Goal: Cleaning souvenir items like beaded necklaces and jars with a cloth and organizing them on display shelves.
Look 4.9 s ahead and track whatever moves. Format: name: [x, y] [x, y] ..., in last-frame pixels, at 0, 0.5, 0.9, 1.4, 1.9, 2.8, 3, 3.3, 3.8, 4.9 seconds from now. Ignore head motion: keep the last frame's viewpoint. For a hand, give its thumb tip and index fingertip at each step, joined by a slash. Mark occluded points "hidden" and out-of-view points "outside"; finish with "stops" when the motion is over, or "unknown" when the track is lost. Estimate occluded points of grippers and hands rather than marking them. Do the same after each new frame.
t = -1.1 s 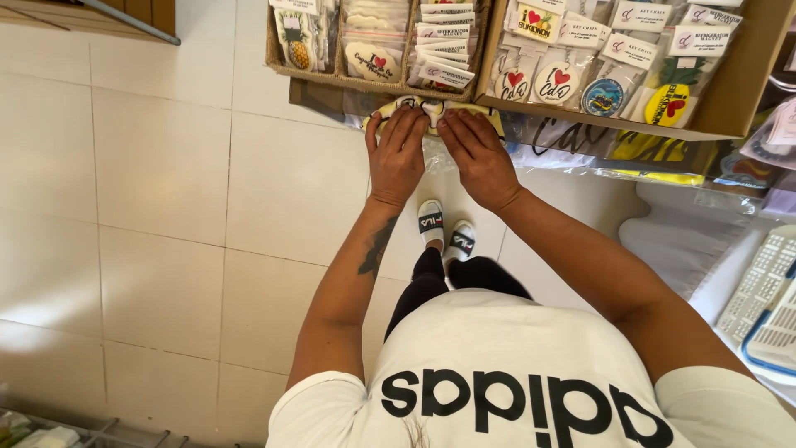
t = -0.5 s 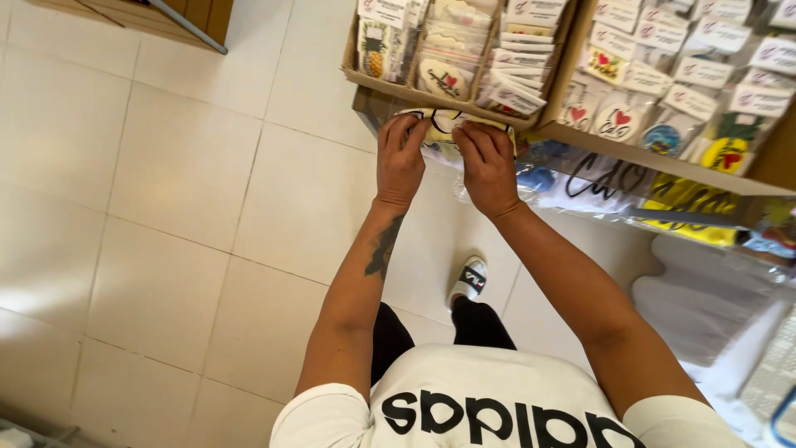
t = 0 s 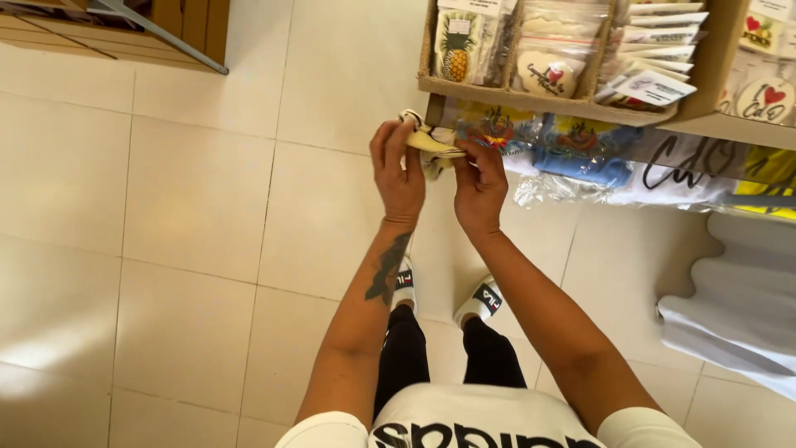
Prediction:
pale yellow patterned cloth: [432, 142] [425, 162] [421, 146] [422, 151] [420, 157] [429, 146] [474, 146] [583, 168] [705, 223] [789, 238]
left hand: [415, 140]/[414, 122] [416, 168]/[419, 141] [412, 160]/[411, 131] [417, 162]/[413, 136] [415, 162]/[405, 135] [429, 163]/[412, 137] [468, 152]/[455, 137] [567, 178]/[556, 165] [681, 233]/[697, 222] [749, 237]/[737, 224]
right hand: [457, 153]/[458, 141] [435, 176]/[440, 154] [433, 168]/[440, 136] [431, 172]/[437, 146] [421, 179]/[430, 150] [428, 171]/[444, 144] [479, 167]/[498, 146] [588, 185]/[613, 170] [710, 229]/[729, 225] outside

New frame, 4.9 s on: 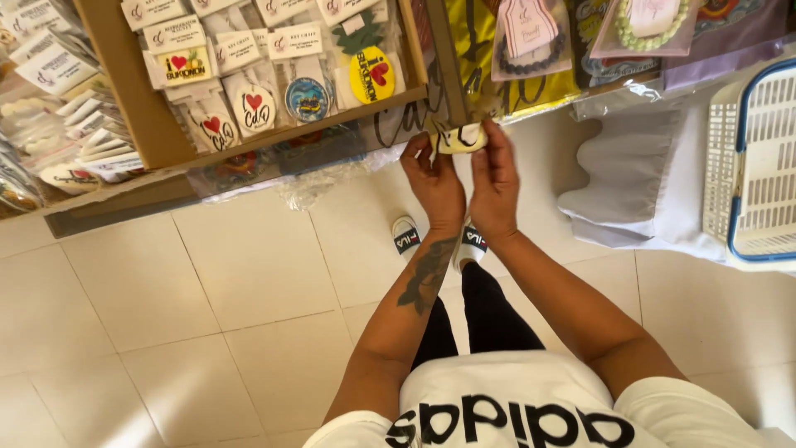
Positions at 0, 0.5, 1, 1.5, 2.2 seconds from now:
left hand: [444, 146]/[424, 141] [446, 135]/[444, 114] [441, 138]/[439, 117] [441, 142]/[437, 124] [439, 164]/[441, 145]
right hand: [480, 149]/[491, 120] [465, 145]/[468, 120] [458, 159]/[454, 139] [454, 159]/[459, 126] [455, 173]/[454, 145]

